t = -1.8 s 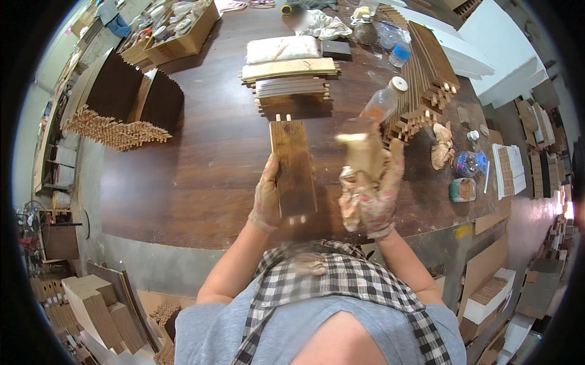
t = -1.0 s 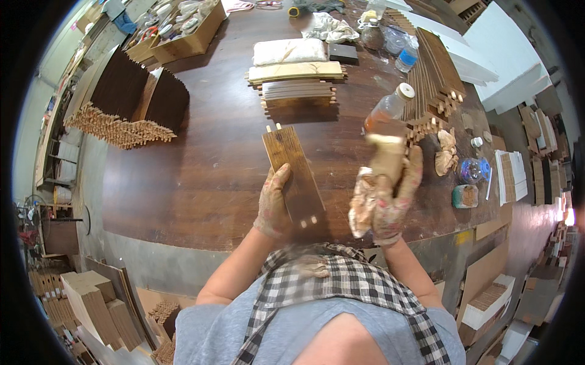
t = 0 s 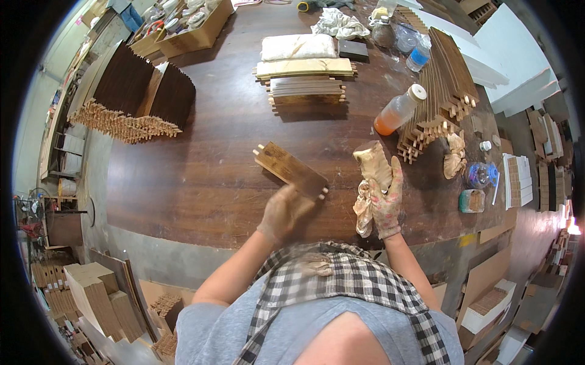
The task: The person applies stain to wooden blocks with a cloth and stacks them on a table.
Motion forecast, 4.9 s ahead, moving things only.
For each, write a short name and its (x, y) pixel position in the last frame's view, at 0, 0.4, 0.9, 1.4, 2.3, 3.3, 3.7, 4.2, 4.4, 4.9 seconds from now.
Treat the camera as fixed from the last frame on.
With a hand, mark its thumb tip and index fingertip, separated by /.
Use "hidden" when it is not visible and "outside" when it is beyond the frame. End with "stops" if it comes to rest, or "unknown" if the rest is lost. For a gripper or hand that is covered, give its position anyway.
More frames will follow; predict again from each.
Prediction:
stained cloth and pad bundle: (372, 180) (379, 188) (382, 192) (363, 186) (355, 185) (366, 202) (417, 223) (409, 217) (392, 215) (387, 214)
wooden block with dowels: (292, 171) (298, 171) (282, 177) (269, 172) (152, 87) hidden hidden hidden hidden hidden
small stack of wooden blocks: (306, 95) (306, 95) (306, 95) (306, 95) (306, 95) (306, 95) (306, 95) (306, 95) (307, 89) (317, 132)
left hand: (294, 189)/(302, 187) (297, 183)/(296, 163) (302, 190)/(302, 164) (273, 191)/(258, 163) (158, 97)/(150, 89) (352, 209)/(351, 177) (433, 66)/(413, 46) (345, 74)/(335, 47) (296, 109)/(298, 79) (308, 153)/(306, 121)
right hand: (371, 182)/(390, 160) (382, 188)/(399, 169) (381, 195)/(398, 177) (365, 187)/(379, 166) (357, 184)/(366, 163) (373, 193)/(374, 172) (423, 217)/(427, 201) (412, 212)/(417, 196) (397, 206)/(397, 190) (390, 203)/(389, 189)

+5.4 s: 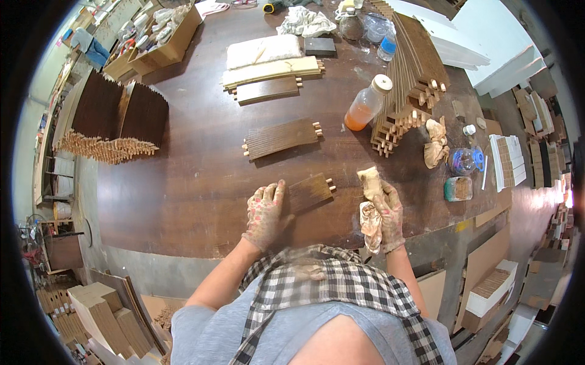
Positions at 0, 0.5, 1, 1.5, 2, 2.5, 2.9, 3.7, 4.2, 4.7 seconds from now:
stained cloth and pad bundle: (370, 205) (369, 203) (360, 200) (326, 183) (340, 170) (336, 190) (336, 209) (312, 223) (274, 186) (275, 148)
wooden block with dowels: (298, 197) (290, 198) (291, 194) (303, 197) (299, 196) (294, 195) (290, 183) (286, 173) (313, 174) (295, 200)
left hand: (290, 217)/(283, 181) (285, 218)/(281, 179) (298, 205)/(307, 180) (288, 196)/(314, 182) (281, 190)/(311, 180) (268, 179)/(304, 178) (263, 167)/(300, 165) (258, 157)/(295, 152) (299, 193)/(318, 173) (276, 182)/(306, 175)
right hand: (375, 195)/(377, 181) (370, 198)/(378, 179) (364, 206)/(381, 177) (327, 198)/(343, 165) (340, 182)/(354, 152) (339, 209)/(347, 178) (339, 228)/(344, 198) (333, 237)/(332, 218) (294, 200)/(309, 168) (284, 175)/(294, 139)

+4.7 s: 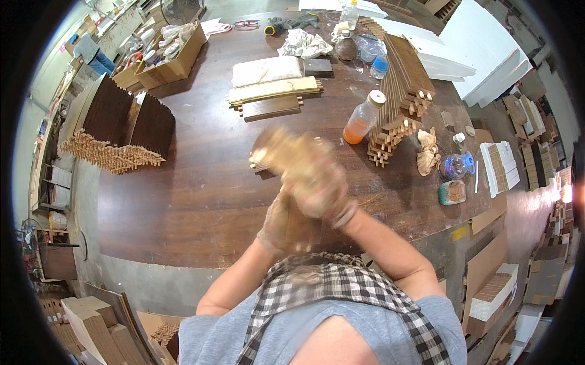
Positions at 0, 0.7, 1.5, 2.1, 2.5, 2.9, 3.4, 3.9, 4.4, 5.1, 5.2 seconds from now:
stained cloth and pad bundle: (285, 153) (348, 142) (296, 149) (266, 212) (341, 194) (359, 164) (349, 219) (321, 142) (328, 145) (338, 121) (298, 146)
wooden block with dowels: (302, 205) (287, 207) (315, 218) (298, 179) (288, 182) (302, 195) (288, 182) (315, 207) (303, 205) (306, 198) (305, 204)
left hand: (284, 188)/(311, 182) (272, 187)/(292, 182) (296, 199)/(323, 198) (278, 164)/(304, 171) (260, 162)/(294, 161) (274, 174)/(308, 176) (264, 164)/(297, 164) (298, 182)/(323, 180) (292, 174)/(316, 172) (285, 170)/(313, 170) (284, 171)/(308, 168)
right hand: (293, 180)/(303, 145) (348, 150)/(364, 124) (301, 173)/(301, 152) (276, 238)/(286, 188) (342, 212)/(353, 177) (355, 174)/(369, 148) (360, 232)/(364, 196) (314, 179)/(313, 163) (319, 169)/(323, 145) (331, 146)/(361, 113) (302, 173)/(324, 133)

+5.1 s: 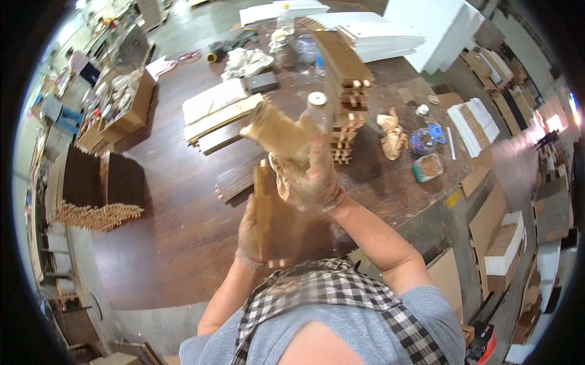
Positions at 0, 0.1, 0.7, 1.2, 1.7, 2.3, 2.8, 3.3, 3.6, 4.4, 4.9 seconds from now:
stained cloth and pad bundle: (278, 139) (246, 174) (304, 200) (295, 210) (290, 212) (302, 214) (319, 218) (275, 193) (247, 139) (224, 204) (294, 128)
wooden block with dowels: (274, 217) (276, 222) (225, 228) (194, 224) (106, 171) hidden hidden hidden hidden hidden hidden
wooden block with dowels: hidden hidden hidden hidden hidden hidden (255, 173) (262, 206) (275, 218) (263, 214) (260, 223)
left hand: (247, 196)/(274, 188) (248, 197)/(269, 187) (212, 218)/(215, 209) (205, 230)/(180, 215) (113, 173)/(103, 169) (196, 185)/(187, 166) (255, 191)/(242, 163) (240, 205)/(264, 195) (253, 210)/(280, 205) (243, 209)/(272, 204) (234, 217)/(266, 207)
right hand: (279, 164)/(298, 124) (259, 197)/(266, 155) (305, 203)/(317, 168) (297, 216)/(300, 185) (291, 217)/(294, 193) (301, 208)/(305, 188) (323, 209)/(321, 195) (282, 219)/(291, 183) (257, 160)/(249, 146) (243, 211)/(238, 177) (292, 137)/(308, 101)

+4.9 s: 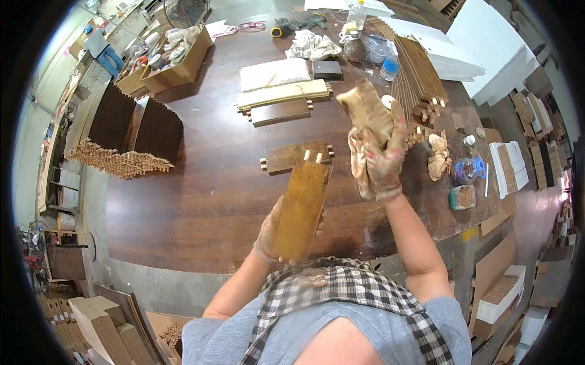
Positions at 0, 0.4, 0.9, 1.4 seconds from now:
stained cloth and pad bundle: (366, 125) (346, 177) (360, 177) (363, 170)
right hand: (362, 133)/(385, 103) (348, 188)/(359, 161) (358, 178)/(372, 159) (364, 177)/(376, 151)

